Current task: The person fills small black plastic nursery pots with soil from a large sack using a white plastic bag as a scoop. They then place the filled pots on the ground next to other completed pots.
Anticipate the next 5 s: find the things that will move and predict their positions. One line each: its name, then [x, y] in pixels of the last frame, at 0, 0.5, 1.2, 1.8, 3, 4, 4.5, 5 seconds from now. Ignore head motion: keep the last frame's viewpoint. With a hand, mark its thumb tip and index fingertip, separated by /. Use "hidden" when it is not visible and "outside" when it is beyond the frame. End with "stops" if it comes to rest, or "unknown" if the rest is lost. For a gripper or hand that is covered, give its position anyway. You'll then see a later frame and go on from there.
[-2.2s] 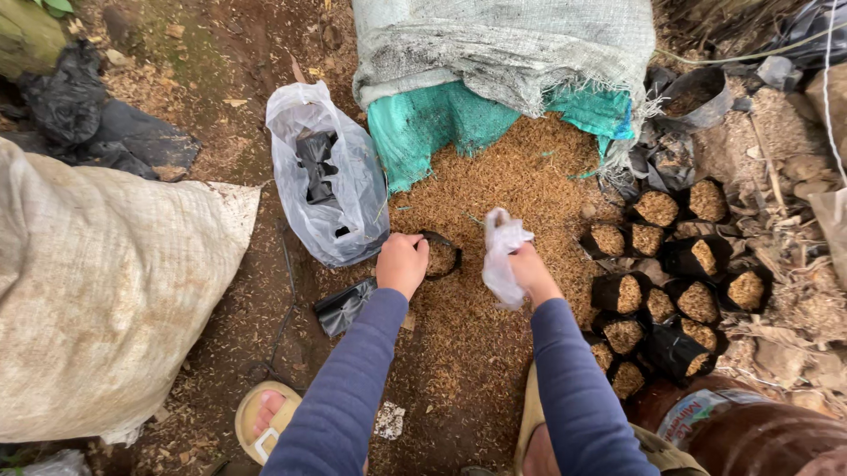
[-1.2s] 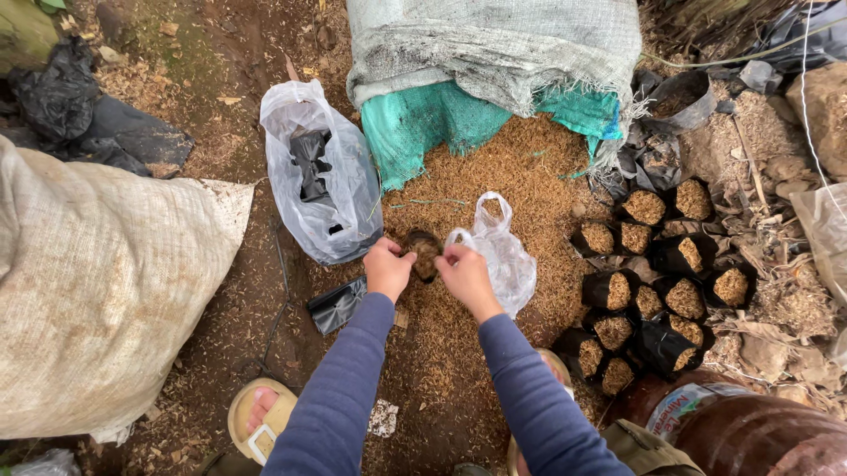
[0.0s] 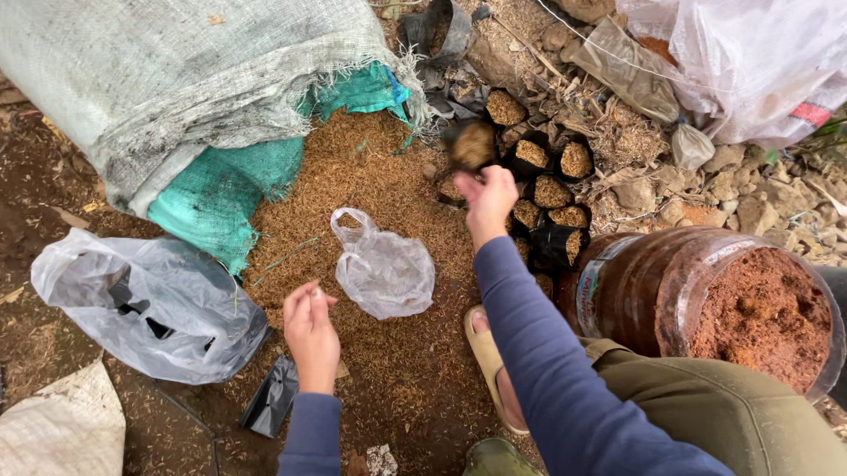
white plastic scoop bag: [385, 271] [385, 271] [385, 271] [347, 270] [353, 232] [401, 237] stops
small black nursery pot: [471, 145] [524, 181] [497, 194] stops
stack of flat black nursery pots: [271, 398] [271, 398] [271, 398] [283, 383] [283, 382] [291, 379] [292, 381] [232, 433]
thin green string: [285, 258] [285, 258] [285, 258] [285, 258] hidden [290, 249] [221, 200] [246, 240]
left hand: [317, 292]/[333, 301] [328, 321]/[339, 326] [355, 336]/[347, 326] [302, 402]/[277, 389] [289, 403]/[285, 400] [303, 390]/[290, 385] [293, 396]/[276, 388] [318, 239]/[272, 208]
right hand: [488, 169]/[485, 166] [536, 196]/[529, 198] [428, 224]/[435, 220] [353, 270]/[345, 264] [366, 242]/[354, 220] [299, 230]/[297, 223] [247, 185]/[235, 175] [259, 238]/[242, 216]

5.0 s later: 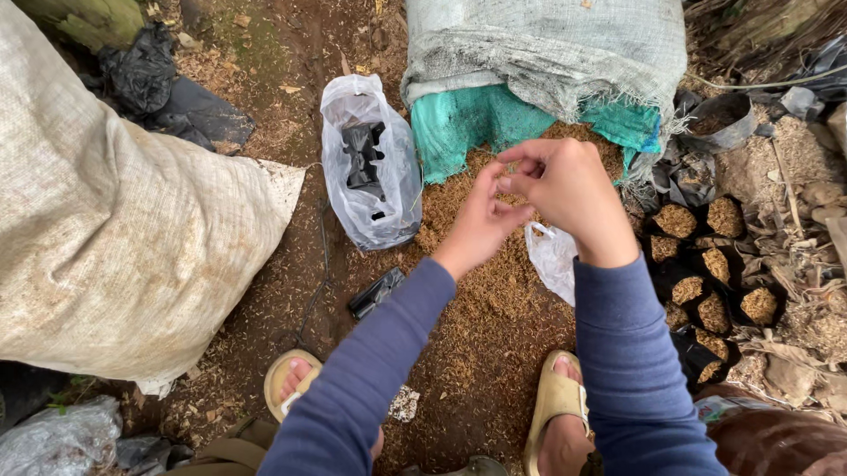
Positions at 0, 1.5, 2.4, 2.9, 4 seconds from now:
stack of flat black nursery pots: [376, 294] [454, 271] [447, 254] [439, 256] [432, 249]
left hand: [530, 210]/[508, 163] [431, 222]/[467, 242] [452, 218]/[441, 187] [443, 225]/[436, 188] [436, 232]/[429, 199]
right hand: [508, 177]/[509, 153] [462, 228]/[464, 220] [463, 238]/[462, 225] [455, 243]/[452, 228] [486, 224]/[485, 227]

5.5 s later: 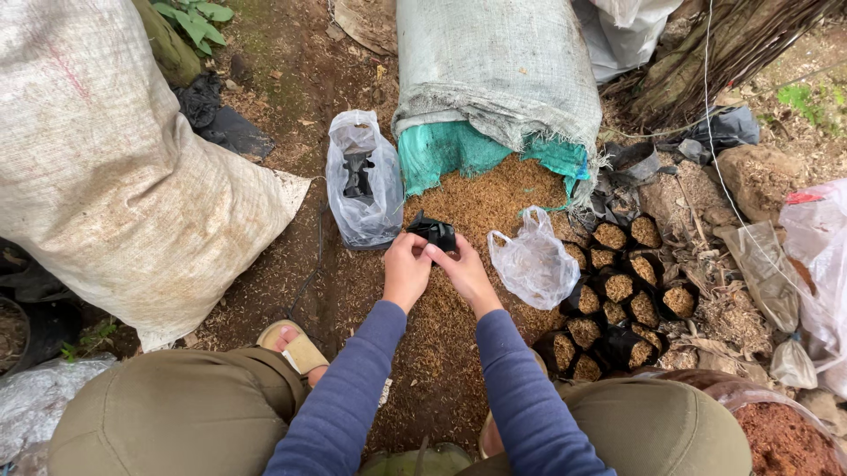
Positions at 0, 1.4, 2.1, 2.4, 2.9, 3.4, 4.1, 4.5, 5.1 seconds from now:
small black nursery pot: [431, 234] [417, 230] [438, 233] [445, 230] [449, 231] [470, 237] [432, 243] [414, 255] [402, 266]
left hand: [432, 247]/[425, 248] [407, 243]/[404, 226] [434, 257]/[437, 240] [444, 260]/[444, 251] [435, 256]/[436, 252] [449, 265]/[447, 262] [420, 258]/[422, 252] [396, 252]/[408, 250] [384, 268]/[389, 250]
right hand: [433, 247]/[439, 239] [420, 245]/[420, 237] [439, 247]/[437, 236] [457, 233]/[449, 227] [459, 236]/[452, 230] [463, 240]/[468, 233] [428, 254]/[431, 248] [426, 261]/[438, 241] [412, 262]/[422, 249]

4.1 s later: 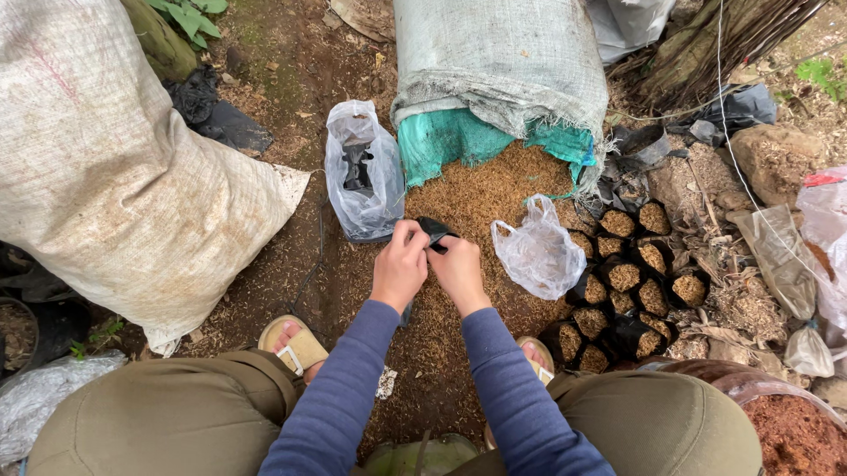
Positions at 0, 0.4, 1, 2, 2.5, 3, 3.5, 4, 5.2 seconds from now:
white plastic scoop bag: [540, 255] [540, 255] [540, 255] [548, 261] [487, 230] [483, 234] [505, 234] [486, 222] [493, 255]
small black nursery pot: [434, 234] [417, 246] [405, 258] [393, 275] [411, 259] [422, 263] [451, 253] [460, 259] [439, 256]
left hand: [422, 250]/[423, 244] [398, 244]/[410, 241] [387, 261]/[392, 242] [377, 281]/[375, 255] [399, 254]/[401, 239] [411, 256]/[411, 242] [442, 248]/[444, 232] [446, 254]/[446, 238] [422, 254]/[431, 241]
right hand: [431, 245]/[434, 239] [429, 253]/[441, 232] [415, 254]/[425, 240] [520, 275]/[535, 267] [466, 256]/[468, 240] [461, 261]/[464, 237] [501, 241]/[493, 230] [476, 244]/[472, 228] [477, 275]/[480, 251]

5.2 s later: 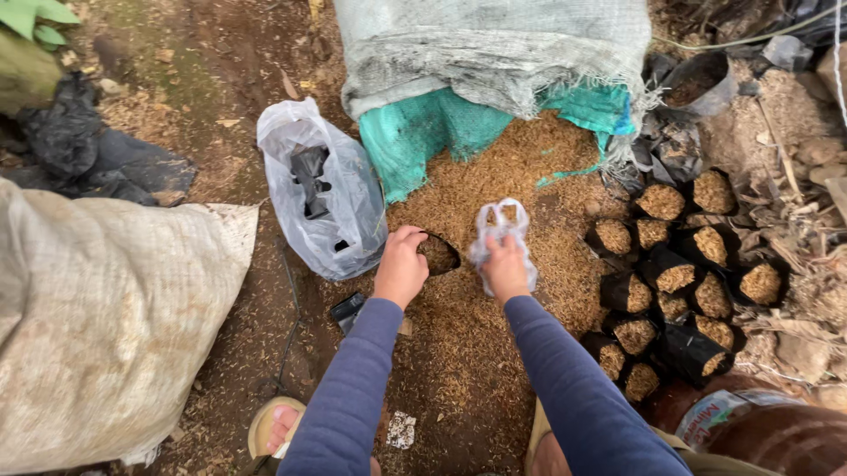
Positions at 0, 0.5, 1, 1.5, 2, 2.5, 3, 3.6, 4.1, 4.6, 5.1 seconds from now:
white plastic scoop bag: [502, 242] [506, 220] [483, 216] [521, 241] [521, 241] [521, 241] [512, 242] [484, 236] [463, 235] [509, 227] [512, 247]
left hand: [417, 256]/[424, 238] [433, 254]/[435, 229] [426, 258]/[430, 228] [420, 265]/[406, 263] [417, 261]/[410, 267] [418, 261]/[410, 272] [427, 259]/[398, 255] [421, 263]/[414, 251] [422, 262]/[414, 253] [424, 264]/[411, 274] [410, 263]/[404, 271]
right hand: [484, 260]/[485, 232] [503, 234]/[493, 216] [488, 240]/[481, 221] [463, 253]/[476, 244] [454, 260]/[461, 258] [450, 244]/[453, 235] [487, 240]/[499, 224] [469, 257]/[470, 240] [468, 259]/[460, 243] [493, 236]/[500, 226] [447, 255]/[457, 253]

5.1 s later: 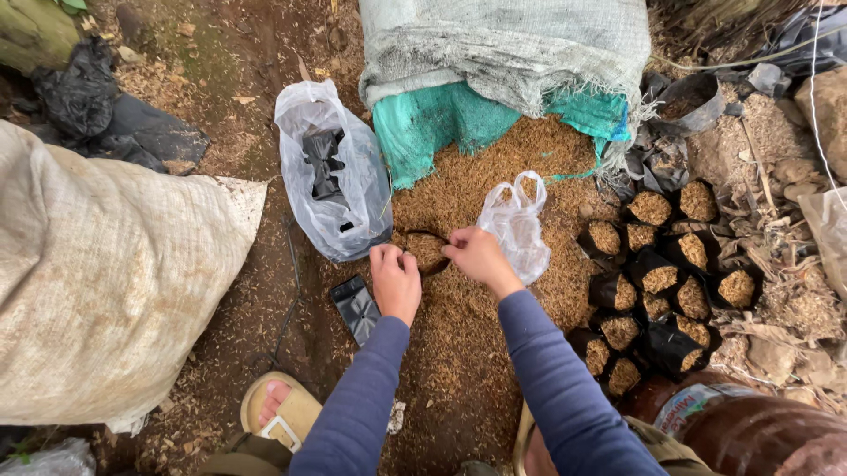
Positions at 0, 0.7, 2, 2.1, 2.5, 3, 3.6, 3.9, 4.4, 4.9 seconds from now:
small black nursery pot: [423, 251] [442, 170] [425, 189] [425, 183] [434, 218] [479, 216] [462, 211] [443, 200] [456, 218] [444, 217]
left hand: [409, 254]/[402, 261] [415, 164]/[391, 167] [415, 189]/[405, 167] [382, 183]/[391, 164] [450, 227]/[432, 199] [483, 209]/[491, 210] [494, 237]/[454, 190] [456, 229]/[406, 173] [463, 225]/[433, 185] [433, 221]/[422, 204]
right hand: [445, 249]/[454, 248] [474, 155]/[481, 167] [450, 164]/[457, 170] [457, 159]/[458, 169] [453, 179]/[475, 182] [482, 190]/[484, 177] [488, 198]/[488, 187] [489, 209]/[482, 197] [474, 190]/[477, 185] [454, 202]/[470, 198]

